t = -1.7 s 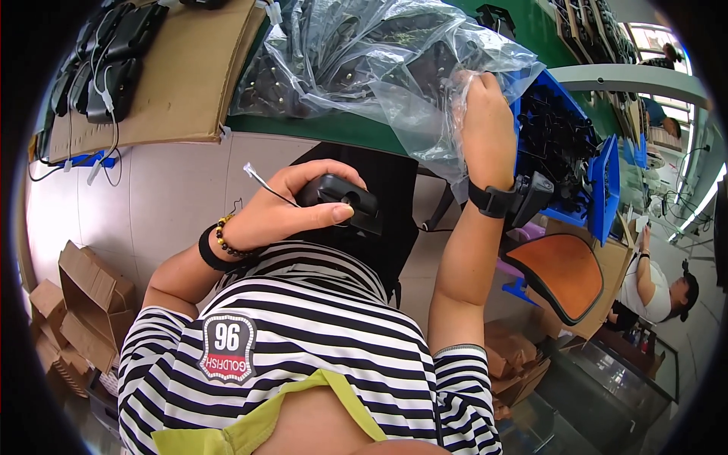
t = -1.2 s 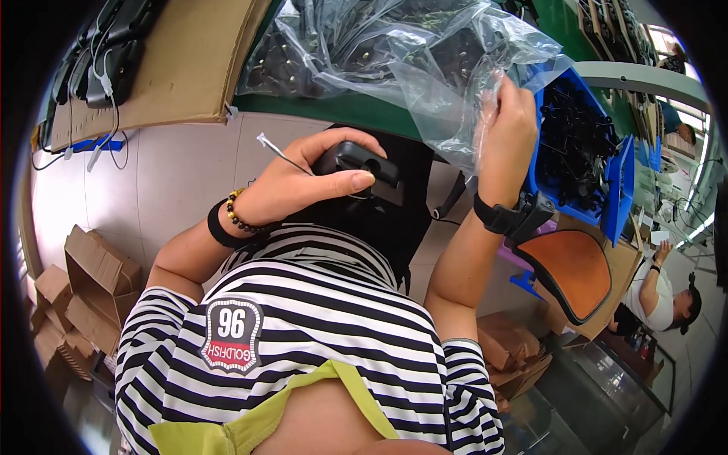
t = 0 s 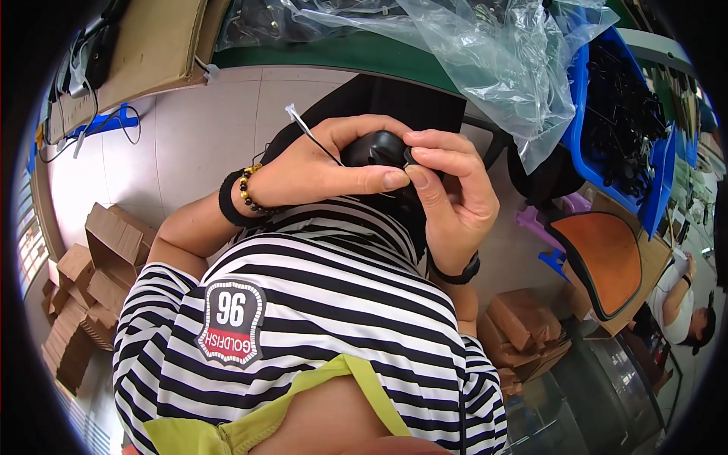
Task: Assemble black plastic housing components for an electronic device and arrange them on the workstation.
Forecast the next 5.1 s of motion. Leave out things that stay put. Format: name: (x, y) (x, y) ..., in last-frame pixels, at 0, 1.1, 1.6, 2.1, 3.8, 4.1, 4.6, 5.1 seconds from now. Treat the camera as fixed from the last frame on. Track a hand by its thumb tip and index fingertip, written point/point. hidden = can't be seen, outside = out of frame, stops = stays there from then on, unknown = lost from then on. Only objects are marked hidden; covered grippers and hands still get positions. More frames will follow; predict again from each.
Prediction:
black plastic housing with bracket and white cable: (378, 151) (370, 160) (358, 158) (360, 155) (354, 141) (361, 144) (363, 139) (368, 147)
small black screw: (408, 155) (401, 175) hidden hidden hidden hidden hidden hidden
left hand: (397, 187)/(411, 151) (383, 189)/(402, 156) (369, 186)/(386, 157) (371, 182)/(390, 153) (368, 170)/(383, 142) (370, 171)/(387, 144) (375, 165)/(390, 138) (378, 176)/(393, 147)
right hand: (406, 169)/(410, 154) (398, 186)/(409, 162) (381, 189)/(399, 175) (379, 159)/(404, 159) (380, 168)/(407, 155) (380, 169)/(405, 156) (379, 156)/(402, 135) (387, 166)/(402, 130)

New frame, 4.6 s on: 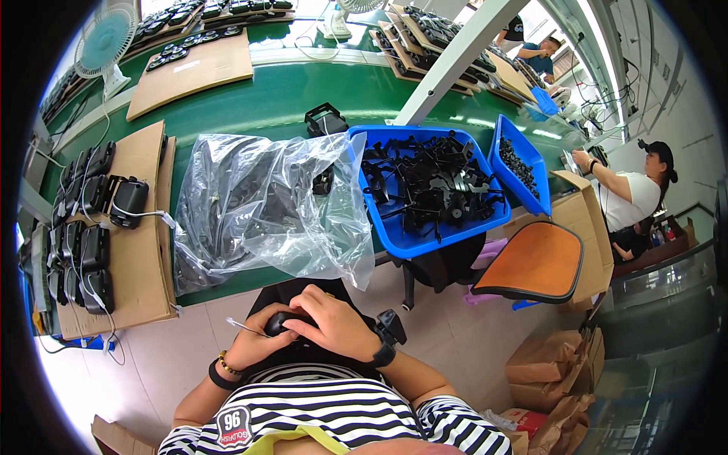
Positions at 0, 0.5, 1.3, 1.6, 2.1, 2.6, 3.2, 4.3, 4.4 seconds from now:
black plastic housing with bracket and white cable: (281, 324) (286, 328) (294, 332) stops
left hand: (296, 337)/(296, 316) (301, 343)/(302, 320) (309, 344)/(310, 321) (314, 344)/(315, 323) (313, 344)/(316, 321) unknown
right hand: (289, 329)/(296, 311) (298, 333)/(296, 308) (302, 330)/(300, 306) (308, 333)/(302, 310) stops

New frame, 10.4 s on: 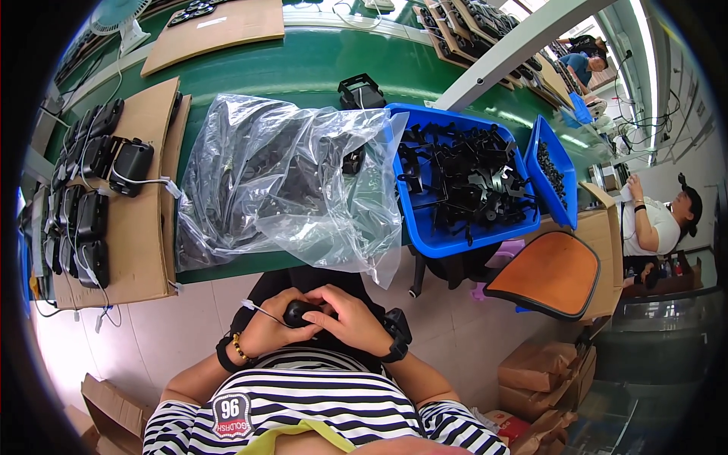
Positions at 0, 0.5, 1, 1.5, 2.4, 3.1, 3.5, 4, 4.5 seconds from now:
black plastic housing with bracket and white cable: (300, 313) (301, 305) (342, 299) (335, 293) (291, 299) (293, 298) (298, 287) stops
small black screw: hidden hidden hidden hidden hidden (361, 172) (317, 298) (312, 298) hidden
left hand: (318, 329)/(309, 306) (319, 326)/(308, 298) (317, 347)/(311, 271) (317, 316)/(325, 275) (281, 306)/(296, 277) (291, 306)/(288, 273) (303, 298)/(299, 271) stops
right hand: (306, 318)/(310, 299) (311, 313)/(311, 289) (336, 317)/(335, 282) (338, 312)/(341, 274) (360, 252)/(365, 238) (353, 181)/(362, 169) (320, 304)/(315, 291) stops

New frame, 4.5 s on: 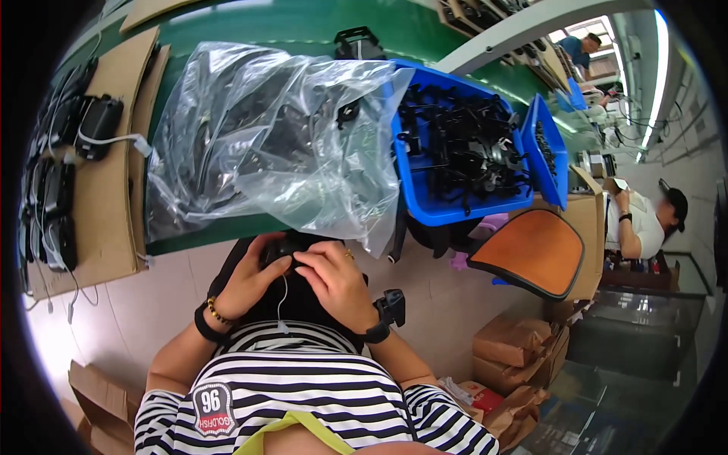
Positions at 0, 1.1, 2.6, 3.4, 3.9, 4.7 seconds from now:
black plastic housing with bracket and white cable: (280, 253) (288, 253) (297, 253) (299, 257) (295, 252) (298, 258)
left hand: (288, 258)/(284, 233) (286, 262)/(285, 238) (291, 268)/(289, 237) (294, 270)/(293, 238) (296, 268)/(292, 235) (306, 272)/(301, 239)
right hand: (304, 268)/(302, 253) (303, 270)/(310, 256) (310, 273)/(320, 257) (315, 269)/(322, 251) (309, 264)/(313, 244) (310, 258)/(315, 241)

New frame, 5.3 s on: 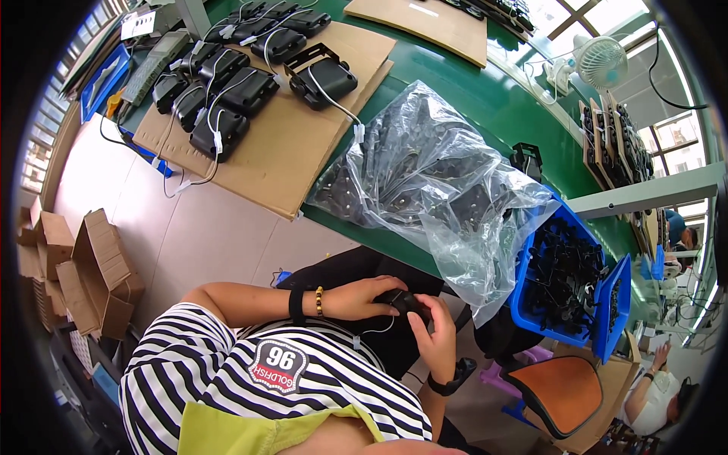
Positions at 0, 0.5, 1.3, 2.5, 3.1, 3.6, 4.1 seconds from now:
black plastic housing with bracket and white cable: (403, 304) (397, 303) (398, 305) (386, 304) stops
left hand: (394, 316)/(405, 292) (392, 319)/(402, 295) (389, 321)/(399, 295) (379, 321)/(391, 298) (378, 318)/(389, 296) (372, 310)/(385, 289) (382, 317)/(390, 291)
right hand: (410, 312)/(418, 297) (410, 308)/(419, 298) (411, 315)/(417, 302) (402, 314)/(408, 304) (402, 313)/(408, 305) (398, 309)/(406, 303) (394, 309)/(404, 301)

